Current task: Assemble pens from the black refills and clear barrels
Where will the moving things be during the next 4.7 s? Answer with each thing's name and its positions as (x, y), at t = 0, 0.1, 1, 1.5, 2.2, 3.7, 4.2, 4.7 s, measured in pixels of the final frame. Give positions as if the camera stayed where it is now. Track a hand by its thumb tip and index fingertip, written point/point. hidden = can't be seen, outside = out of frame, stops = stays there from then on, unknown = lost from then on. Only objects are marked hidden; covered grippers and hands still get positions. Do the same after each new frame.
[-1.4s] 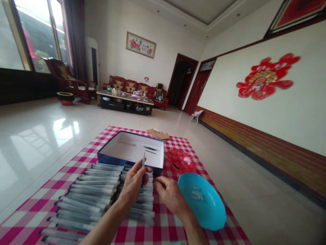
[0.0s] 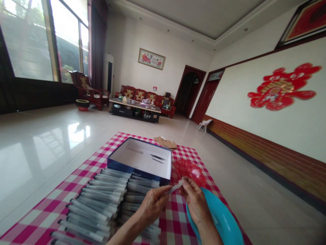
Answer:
clear pen barrel: (172, 190) (172, 191) (167, 190) (155, 181) (147, 190) hidden hidden hidden
left hand: (171, 195)/(175, 195) (170, 195)/(175, 195) (164, 193)/(167, 202) (152, 184)/(155, 184) (140, 197)/(145, 195) (132, 167)/(133, 162) (131, 163)/(131, 160) (138, 158)/(137, 160)
right hand: (183, 181)/(183, 178) (182, 182)/(181, 179) (174, 183)/(171, 181) (187, 178)/(186, 173) (158, 198)/(155, 192) unknown

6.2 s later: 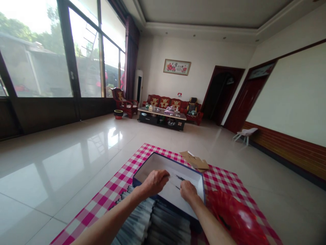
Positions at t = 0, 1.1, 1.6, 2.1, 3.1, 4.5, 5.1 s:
clear pen barrel: (165, 176) (163, 226) (174, 234) (187, 243) outside outside outside
black pen refill: (179, 188) outside outside outside hidden hidden hidden
left hand: (167, 178)/(170, 179) (165, 212)/(158, 207) unknown
right hand: (177, 187)/(179, 184) outside/(224, 230) outside/(210, 244) outside/(209, 240) (223, 211)/(224, 212) outside outside

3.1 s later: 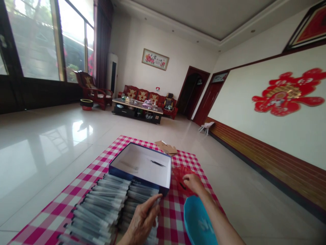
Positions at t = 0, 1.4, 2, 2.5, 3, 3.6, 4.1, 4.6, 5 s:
clear pen barrel: (155, 205) (156, 211) (153, 217) (155, 225) (157, 225) (160, 230) (161, 231) (148, 210) (150, 214)
small black pen tip: hidden (165, 201) (161, 214) (161, 224) hidden hidden hidden hidden hidden
left hand: (159, 205)/(163, 196) (159, 213)/(165, 203) (155, 220)/(158, 224) (156, 225)/(159, 228) (157, 225)/(157, 231) (160, 232)/(160, 235) (160, 234)/(158, 239) (153, 209)/(155, 203) (154, 216)/(155, 207)
right hand: (182, 178)/(182, 179) (166, 205)/(166, 198) (162, 217)/(161, 210) (164, 226)/(162, 224) unknown

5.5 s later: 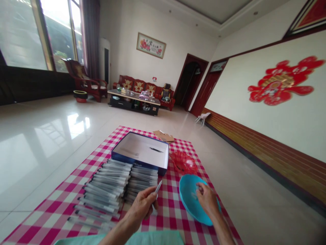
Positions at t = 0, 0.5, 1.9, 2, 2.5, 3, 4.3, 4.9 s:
clear pen barrel: (156, 193) (162, 199) (165, 202) (164, 202) (164, 205) (162, 204) (152, 182) hidden
small clear pen cap: (197, 190) (174, 187) (173, 194) (172, 195) (171, 194) (169, 196) hidden hidden
left hand: (160, 191)/(162, 189) (164, 200)/(169, 197) (165, 207)/(169, 208) (165, 207)/(168, 209) (161, 208)/(166, 214) (160, 207)/(157, 222) (149, 182)/(151, 183) (145, 185)/(147, 185)
right hand: (197, 189)/(194, 186) (175, 187)/(174, 184) (173, 193)/(170, 190) (171, 195)/(169, 192) (174, 196)/(172, 189) (170, 197)/(169, 192) (173, 191)/(173, 186) (168, 198)/(168, 194)

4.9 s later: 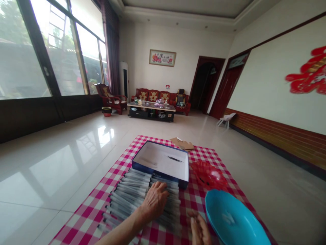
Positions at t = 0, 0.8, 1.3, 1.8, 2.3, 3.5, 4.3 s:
clear pen barrel: hidden hidden hidden (158, 168) (152, 164) (180, 199) (185, 215)
black pen refill: hidden hidden hidden hidden (172, 157) (203, 186) hidden
left hand: (165, 198)/(167, 199) (154, 161)/(154, 158) (156, 157)/(155, 154) (159, 162)/(161, 162) (154, 158)/(155, 159) (186, 197)/(188, 195) (191, 217)/(192, 213)

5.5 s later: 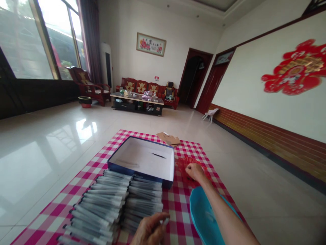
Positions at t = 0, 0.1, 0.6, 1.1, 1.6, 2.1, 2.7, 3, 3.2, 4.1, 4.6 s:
clear pen barrel: (164, 222) (164, 221) (163, 233) (165, 242) (163, 243) outside outside outside outside (171, 219) (149, 225)
small black pen tip: hidden hidden (179, 215) (174, 235) (172, 239) outside outside outside hidden hidden outside
right hand: (184, 166)/(185, 167) (186, 165)/(186, 168) (181, 217)/(177, 209) (177, 239)/(172, 230) (174, 243)/(170, 232) outside/(168, 242) (172, 238)/outside outside (171, 241)/outside (183, 234)/outside outside

